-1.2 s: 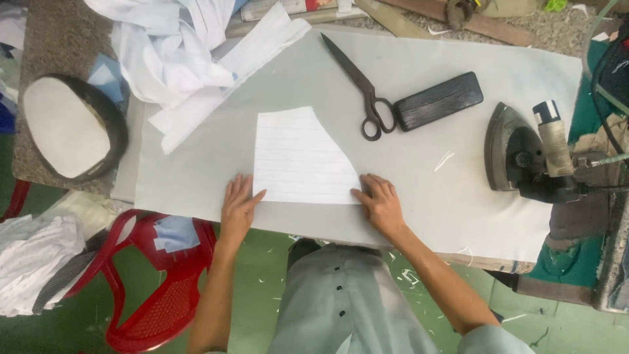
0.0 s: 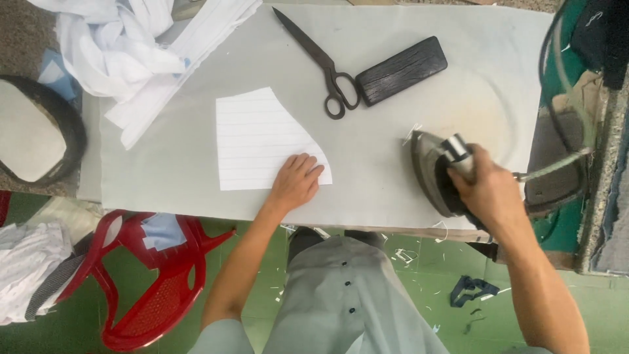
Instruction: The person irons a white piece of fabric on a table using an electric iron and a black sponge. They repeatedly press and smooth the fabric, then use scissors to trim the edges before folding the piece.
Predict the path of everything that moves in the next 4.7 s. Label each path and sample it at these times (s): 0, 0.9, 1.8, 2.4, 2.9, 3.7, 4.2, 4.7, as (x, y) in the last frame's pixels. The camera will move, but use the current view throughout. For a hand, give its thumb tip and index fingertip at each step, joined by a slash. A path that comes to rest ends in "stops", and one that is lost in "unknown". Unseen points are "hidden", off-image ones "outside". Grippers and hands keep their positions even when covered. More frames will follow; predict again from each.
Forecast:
white striped fabric piece: (267, 143) (273, 142) (266, 143) (273, 138) (289, 147) (240, 239) (156, 250) (175, 246)
electric steam iron: (450, 179) (318, 193) (435, 172) (437, 166) stops
left hand: (315, 175)/(320, 169) (306, 158)/(318, 169) (338, 195)/(322, 166) (248, 200)/(241, 190) (228, 168)/(222, 151) (157, 300)/(167, 299) (106, 317)/(115, 314) (162, 273)/(157, 267)
right hand: (457, 171)/(468, 148) (289, 212)/(295, 189) (427, 167)/(452, 150) (315, 204)/(321, 182) (309, 169)/(318, 149) (232, 236)/(215, 241) (128, 255)/(116, 258) (229, 241)/(222, 233)

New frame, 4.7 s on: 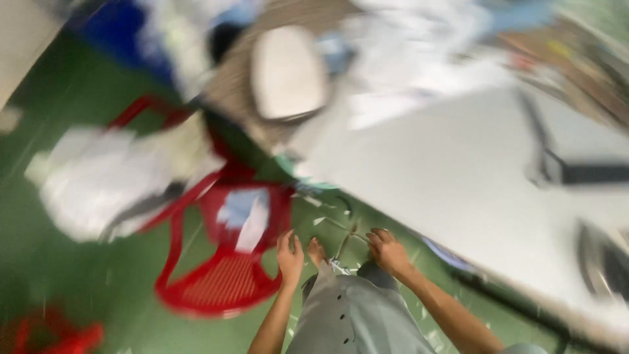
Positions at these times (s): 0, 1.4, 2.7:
electric steam iron: (604, 265) outside hidden
left hand: (295, 238)/(292, 229) outside/(619, 200) (250, 261)/(238, 296)
right hand: (370, 245)/(366, 235) outside (356, 176)/(356, 157)

